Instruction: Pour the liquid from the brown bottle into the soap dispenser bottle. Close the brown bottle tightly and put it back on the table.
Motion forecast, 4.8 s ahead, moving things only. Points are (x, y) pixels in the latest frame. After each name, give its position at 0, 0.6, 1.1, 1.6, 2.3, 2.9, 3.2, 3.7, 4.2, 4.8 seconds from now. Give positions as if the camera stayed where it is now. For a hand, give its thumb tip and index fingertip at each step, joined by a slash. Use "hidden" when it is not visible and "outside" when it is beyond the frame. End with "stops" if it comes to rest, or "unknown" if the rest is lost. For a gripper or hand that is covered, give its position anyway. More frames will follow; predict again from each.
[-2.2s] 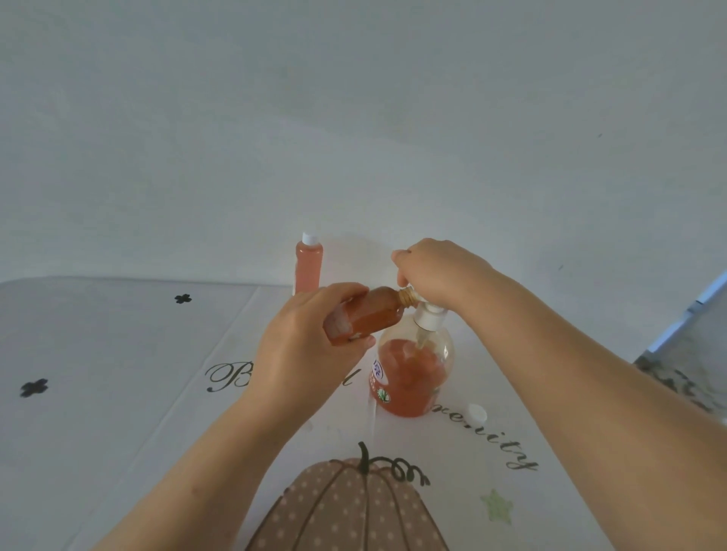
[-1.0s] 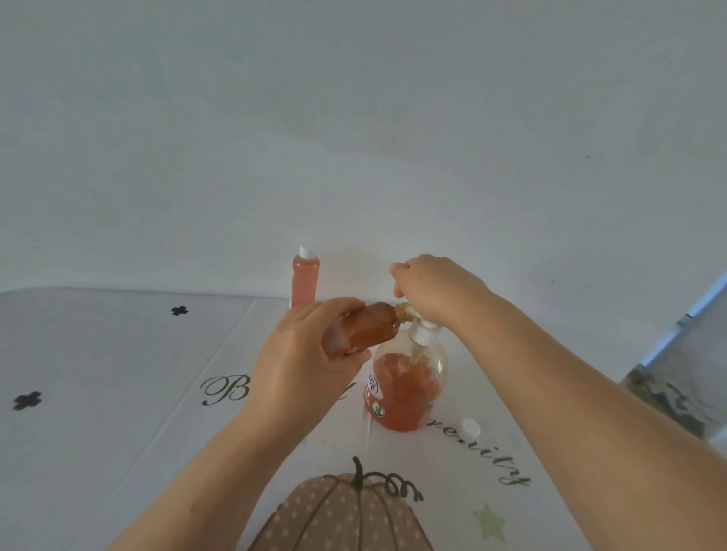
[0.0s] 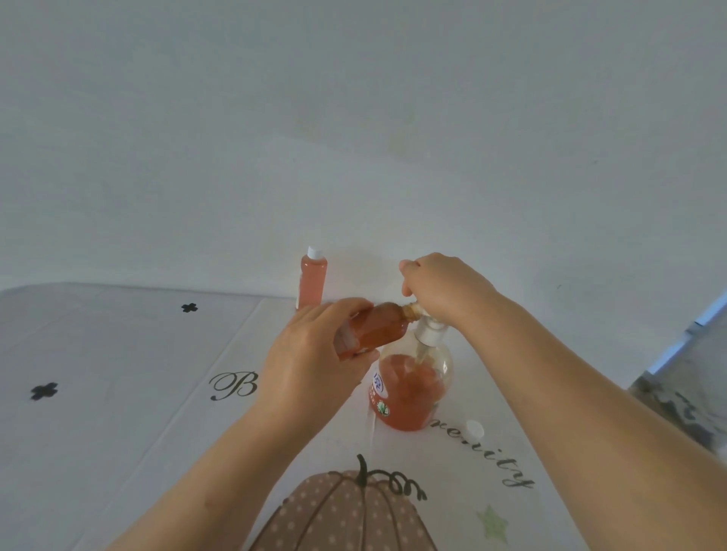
brown bottle: (374, 328) (375, 322) (376, 329) (373, 328) (373, 330) (371, 323) (366, 323) (380, 380) (407, 436) (409, 433)
white cap of the brown bottle: (474, 429) (474, 429) (474, 429) (474, 429) (474, 429) (474, 429) (474, 429) (474, 429) (478, 432) (462, 415)
left hand: (372, 351)/(372, 304) (373, 347)/(370, 298) (381, 355)/(375, 315) (379, 353)/(374, 311) (376, 357)/(371, 315) (379, 347)/(372, 307) (376, 349)/(370, 313) (397, 414)/(383, 371) (423, 470)/(414, 430) (417, 469)/(422, 422)
right hand: (417, 268)/(409, 294) (412, 261)/(410, 289) (416, 268)/(411, 291) (410, 262)/(408, 292) (414, 267)/(407, 294) (424, 245)/(409, 271) (466, 263)/(451, 268) (483, 408)/(476, 385) (475, 436)/(466, 414) (457, 421)/(443, 396)

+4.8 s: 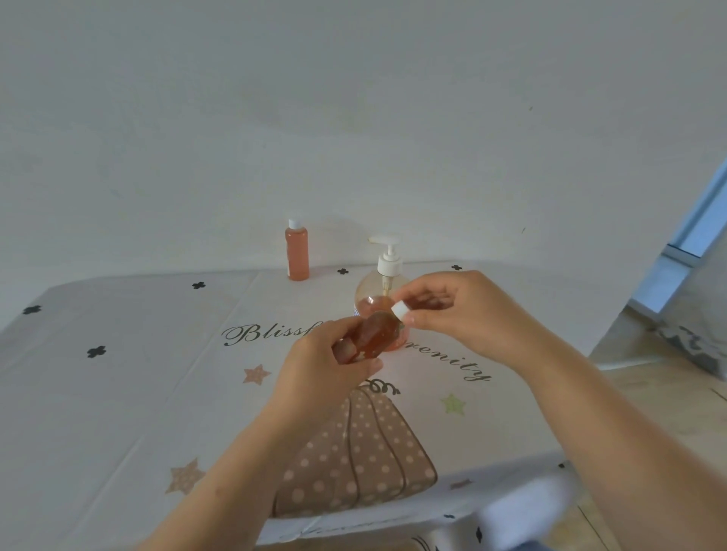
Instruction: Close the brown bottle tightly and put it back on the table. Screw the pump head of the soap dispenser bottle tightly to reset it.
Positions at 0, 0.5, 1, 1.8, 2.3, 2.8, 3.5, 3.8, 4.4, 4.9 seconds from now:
brown bottle: (370, 336) (374, 338) (377, 334) (364, 320) (277, 290) (235, 261) (226, 254) stops
white cap of the brown bottle: (401, 310) (404, 314) (412, 314) hidden hidden (233, 229) (223, 223) stops
pink bottle with white cap: (296, 252) (296, 252) (296, 252) (296, 252) (296, 252) (296, 252) (260, 251) stops
left hand: (379, 361)/(380, 327) (379, 358)/(377, 328) (385, 355)/(382, 321) (372, 342)/(366, 327) (284, 310)/(281, 284) (243, 263)/(235, 246) (229, 257)/(221, 242) (231, 262)/(216, 239) (245, 266)/(251, 246) (360, 319)/(361, 297)
right hand: (403, 320)/(388, 301) (399, 315)/(395, 309) (398, 291)/(424, 332) (386, 286)/(410, 316) (285, 248)/(299, 273) (295, 239)/(313, 242) (253, 250)/(267, 253) (255, 260)/(273, 246) (311, 282)/(292, 266) (423, 331)/(421, 297)

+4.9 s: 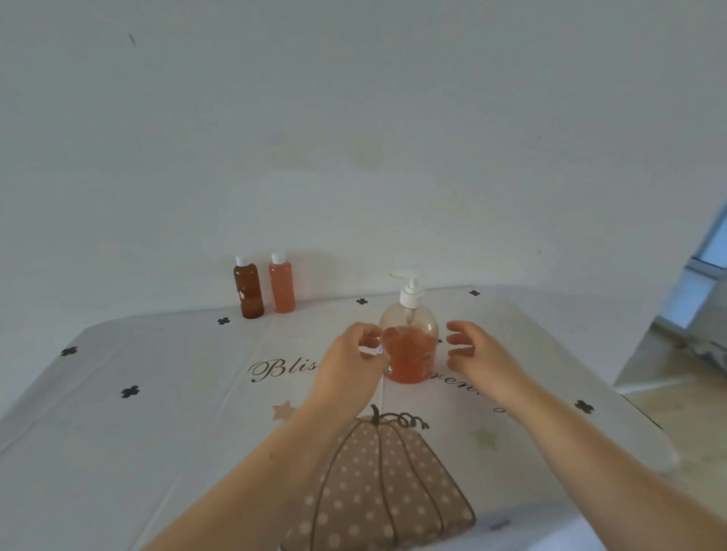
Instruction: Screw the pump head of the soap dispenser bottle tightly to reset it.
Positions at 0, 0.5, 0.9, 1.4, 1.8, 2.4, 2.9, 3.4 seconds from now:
soap dispenser bottle with white pump: (409, 343) (407, 342) (389, 330) (352, 296) (349, 286) stops
left hand: (386, 351)/(385, 330) (386, 320)/(384, 304) (356, 314)/(368, 305) (336, 300)/(337, 287) (333, 293)/(330, 278) (351, 277)/(333, 256) (349, 277)/(334, 256) (336, 291)/(326, 282)
right hand: (448, 361)/(444, 326) (422, 354)/(437, 339) (386, 348)/(410, 311) (368, 304)/(373, 271) (367, 297)/(369, 264) (348, 225)/(351, 220) (373, 234)/(347, 227) (365, 289)/(368, 285)

